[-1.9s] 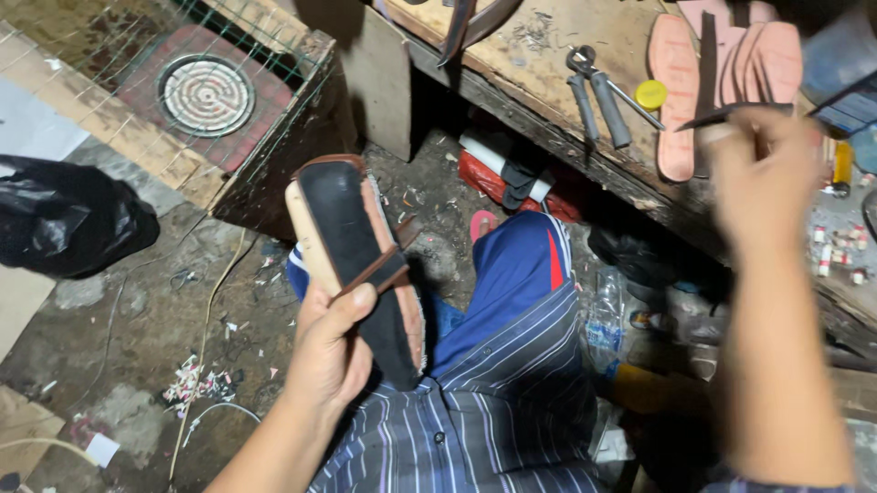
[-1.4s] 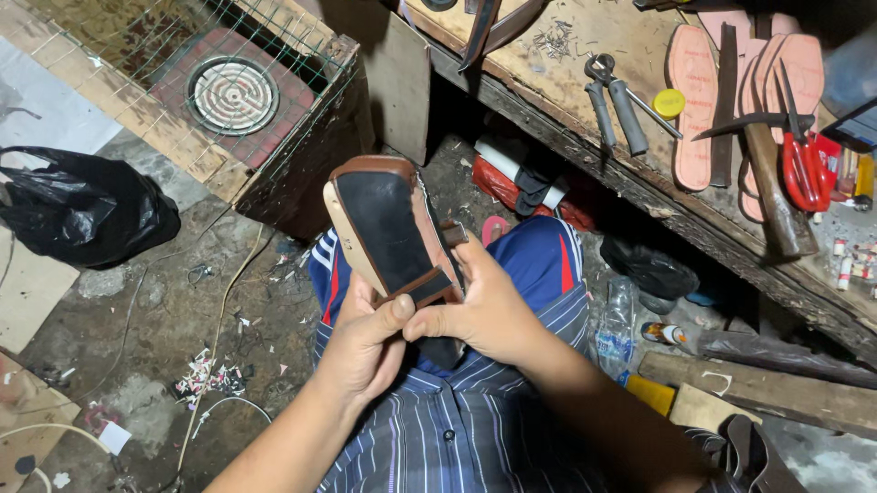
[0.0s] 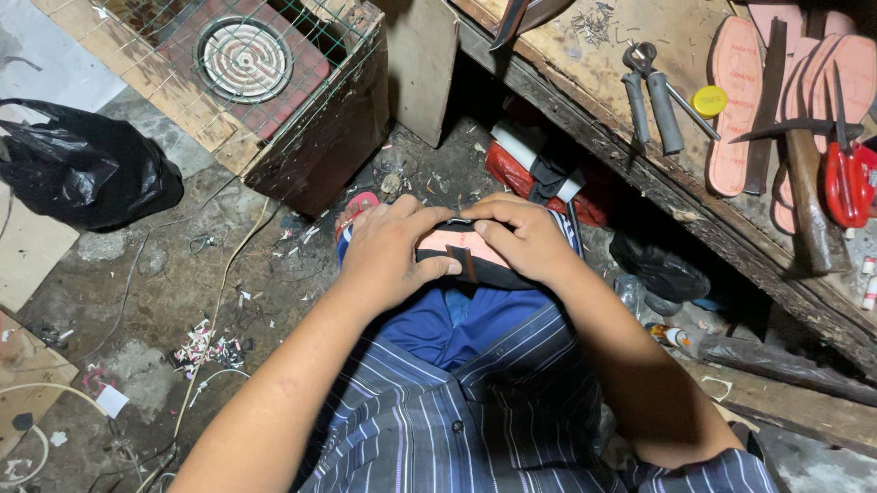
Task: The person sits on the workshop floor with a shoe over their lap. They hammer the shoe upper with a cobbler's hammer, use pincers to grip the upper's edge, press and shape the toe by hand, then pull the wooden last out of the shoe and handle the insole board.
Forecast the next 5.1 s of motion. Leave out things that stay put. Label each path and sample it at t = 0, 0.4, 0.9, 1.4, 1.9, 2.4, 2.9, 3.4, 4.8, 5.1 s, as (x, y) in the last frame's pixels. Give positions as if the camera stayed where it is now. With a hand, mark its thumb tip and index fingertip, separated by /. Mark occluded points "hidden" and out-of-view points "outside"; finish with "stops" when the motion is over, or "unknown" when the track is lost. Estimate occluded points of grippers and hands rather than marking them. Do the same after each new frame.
black shoe with brown strap on a last: (463, 257) (463, 257) (460, 256) (463, 258) (459, 257) (456, 255) (459, 249) (483, 249) (467, 243) (462, 252)
cobbler's hammer with wooden handle: (806, 182) (806, 182) (806, 182) (806, 182) (806, 182) (806, 182) (806, 182) (823, 156) (501, 290) (549, 273)
left hand: (455, 274)/(448, 216) (455, 270)/(453, 220) (452, 272)/(449, 231) (458, 273)/(447, 257) (459, 268)/(447, 254) (459, 270)/(443, 245) (449, 263)/(447, 251) (442, 258)/(440, 242) (435, 243)/(442, 229) (447, 276)/(439, 241)
right hand: (482, 228)/(467, 218) (480, 233)/(472, 220) (479, 253)/(466, 236) (485, 260)/(469, 250) (481, 266)/(467, 248) (473, 270)/(467, 249) (464, 267)/(463, 253) (745, 187)/(774, 173) (509, 329)/(517, 283) (547, 325)/(560, 273)

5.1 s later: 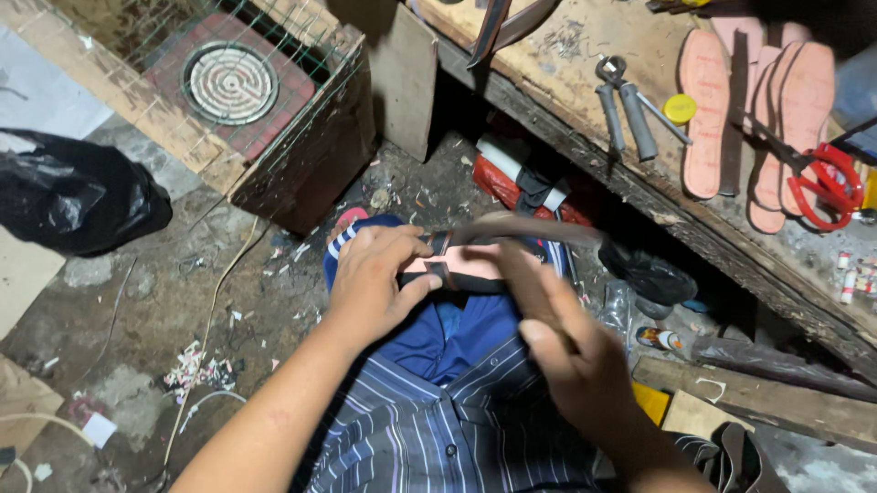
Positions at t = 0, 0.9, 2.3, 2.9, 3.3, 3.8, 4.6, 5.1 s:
black shoe with brown strap on a last: (447, 264) (449, 258) (442, 266) (436, 294) (419, 290) (427, 269) (443, 275) hidden
cobbler's hammer with wooden handle: (528, 281) (485, 275) (787, 150) (749, 146) stops
left hand: (433, 288)/(424, 254) (433, 275)/(412, 229) (412, 279)/(459, 258) (406, 284)/(456, 283) (359, 273)/(400, 223) (340, 248)/(393, 226) (333, 220)/(361, 213) (363, 235)/(358, 221)
right hand: (534, 333)/(545, 281) (499, 331)/(510, 276) (780, 193)/(829, 166) (470, 336)/(469, 278) (511, 350)/(455, 333) (525, 295)/(469, 322) (552, 339)/(501, 289) unknown

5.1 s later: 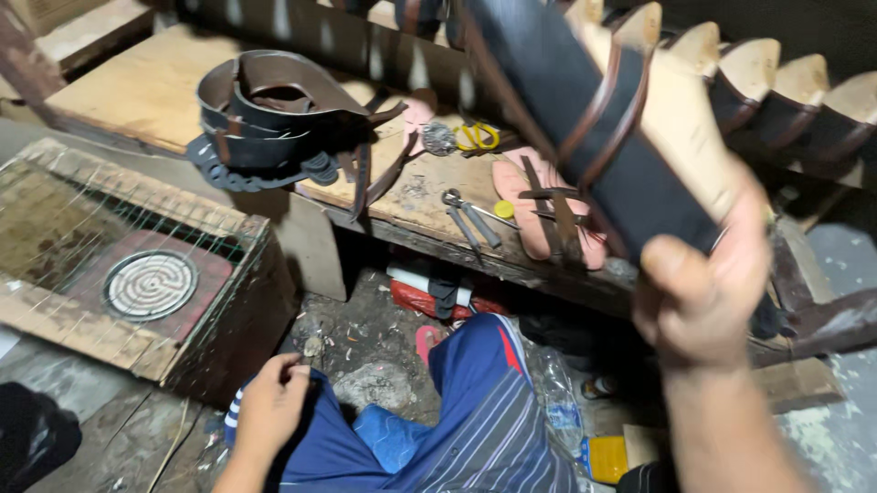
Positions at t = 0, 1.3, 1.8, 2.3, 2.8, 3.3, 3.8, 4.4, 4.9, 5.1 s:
bare wooden shoe last: hidden hidden hidden hidden (252, 353) (379, 364) (389, 343) stops
pink insole board with brown face: (521, 205) (521, 205) (521, 205) (521, 205) (521, 205) (521, 205) (521, 205) (518, 207) (519, 192) (528, 181)
left hand: (304, 367)/(297, 358) (280, 319)/(275, 320) (302, 318)/(293, 314) (305, 321)/(294, 303) (268, 346)/(252, 325) (365, 391)/(366, 336) (371, 380)/(365, 329) (370, 383)/(364, 332) (366, 381)/(362, 329) (364, 382)/(354, 334)
right hand: (654, 248)/(663, 158) outside outside unknown

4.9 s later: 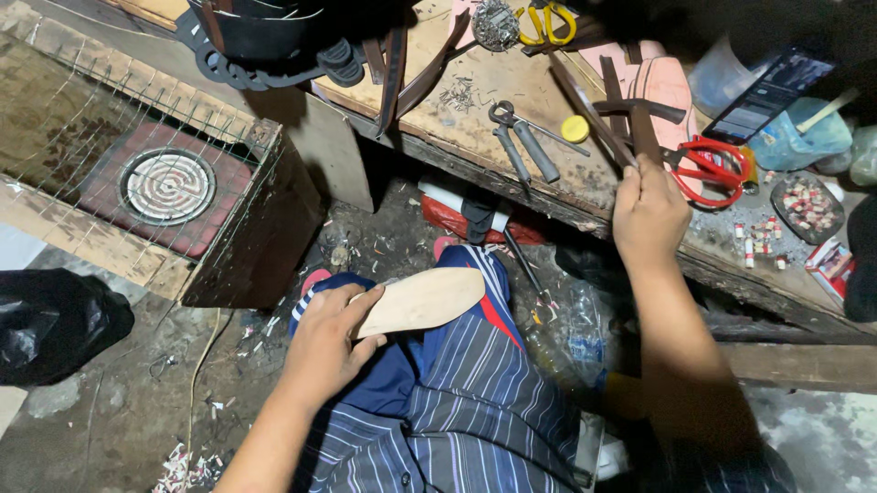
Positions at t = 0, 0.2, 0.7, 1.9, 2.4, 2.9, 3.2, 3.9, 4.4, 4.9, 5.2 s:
bare wooden shoe last: (408, 303) (409, 302) (408, 306) (394, 320) (392, 296) (365, 299) (358, 300) (358, 298) (394, 288) (379, 315) (378, 317)
pink insole board with brown face: (592, 112) (607, 99) (547, 317) (419, 301) (415, 306) (381, 326) (372, 328) (370, 325) (414, 308) (412, 293) (414, 294)
left hand: (381, 343)/(378, 288) (379, 343)/(369, 290) (375, 342)/(360, 295) (365, 355)/(349, 294) (343, 326)/(344, 300) (303, 359)/(307, 323) (298, 362)/(302, 325) (296, 353)/(300, 320) (352, 314)/(348, 296) (357, 332)/(340, 281) (358, 334)/(344, 286)
right hand: (632, 169)/(640, 157) (647, 181)/(643, 172) (550, 272)/(523, 274) (385, 347)/(369, 295) (400, 333)/(393, 280) (456, 302)/(458, 283) (443, 308)/(444, 289) (445, 292)/(451, 278) (449, 306)/(446, 263) (383, 326)/(374, 285) (382, 329)/(373, 286)

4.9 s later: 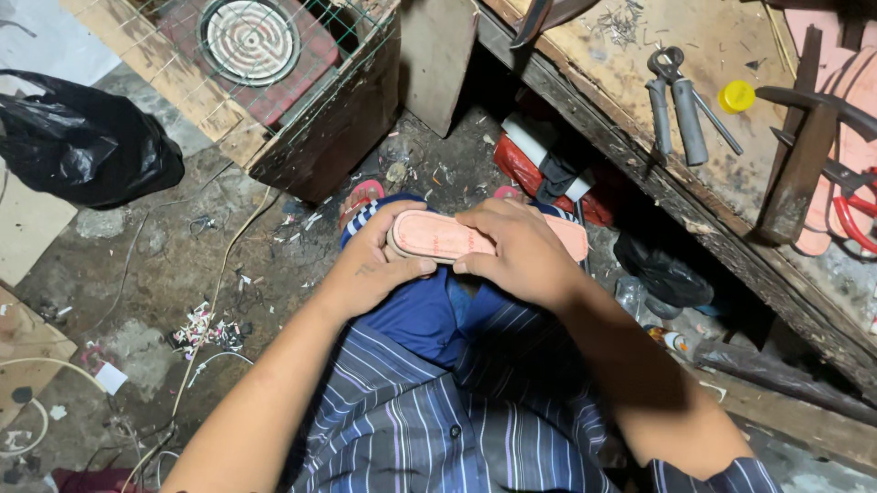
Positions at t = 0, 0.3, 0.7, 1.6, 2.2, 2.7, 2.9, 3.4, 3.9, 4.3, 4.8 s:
bare wooden shoe last: (459, 256) (455, 257) (467, 261) (486, 220) (482, 212) (483, 210) (484, 212) (484, 209) (479, 212) (500, 227) (479, 231)
pink insole board with brown face: (482, 240) (482, 240) (488, 245) (487, 243) (485, 235) (486, 233) (487, 235) (486, 232) (487, 235) (505, 247) (496, 251)
left hand: (431, 267)/(426, 206) (428, 268)/(426, 211) (435, 275)/(433, 221) (431, 269)/(431, 217) (429, 263)/(428, 211) (430, 260)/(429, 208) (431, 261)/(429, 209) (431, 259)/(429, 208) (432, 263)/(431, 210) (434, 278)/(435, 224) (429, 280)/(428, 225)
right hand: (461, 270)/(462, 222) (458, 272)/(460, 222) (460, 278)/(461, 229) (591, 94)/(594, 76) (609, 24)/(625, 4) (641, 2)/(645, 4) (650, 3)/(649, 2) (635, 4)/(641, 9) (613, 55)/(604, 47) (431, 253)/(417, 241) (414, 245)/(410, 239)

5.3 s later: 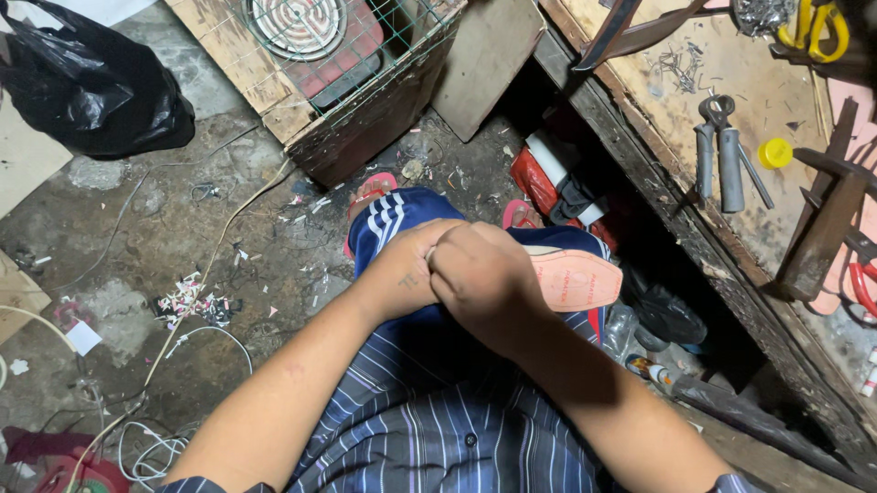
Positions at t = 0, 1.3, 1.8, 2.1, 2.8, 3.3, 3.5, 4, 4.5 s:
cobbler's hammer with wooden handle: (830, 222) (830, 222) (830, 222) (836, 213) (545, 304) (516, 289) (697, 263) (868, 252) outside
bare wooden shoe last: (537, 252) (538, 255) (507, 252) (520, 251) (500, 286) (482, 283) (515, 294) (538, 304) (571, 277)
pink insole board with brown face: (543, 277) (546, 278) (511, 273) (522, 275) (515, 270) (533, 269) (524, 272) (548, 273) (521, 202)
left hand: (470, 281)/(475, 232) (459, 288)/(470, 241) (460, 296)/(470, 238) (461, 295)/(473, 240) (470, 287)/(482, 235) (465, 288)/(475, 232) (469, 290)/(475, 232) (539, 299)/(560, 245) (596, 313)/(607, 240)
right hand: (437, 271)/(438, 267) (439, 261)/(440, 258) (580, 240)/(605, 206) (786, 236)/(848, 234) (521, 328)/(528, 290) (522, 323)/(525, 295) (661, 298)/(687, 263) (826, 287)/outside (528, 394)/(554, 308)

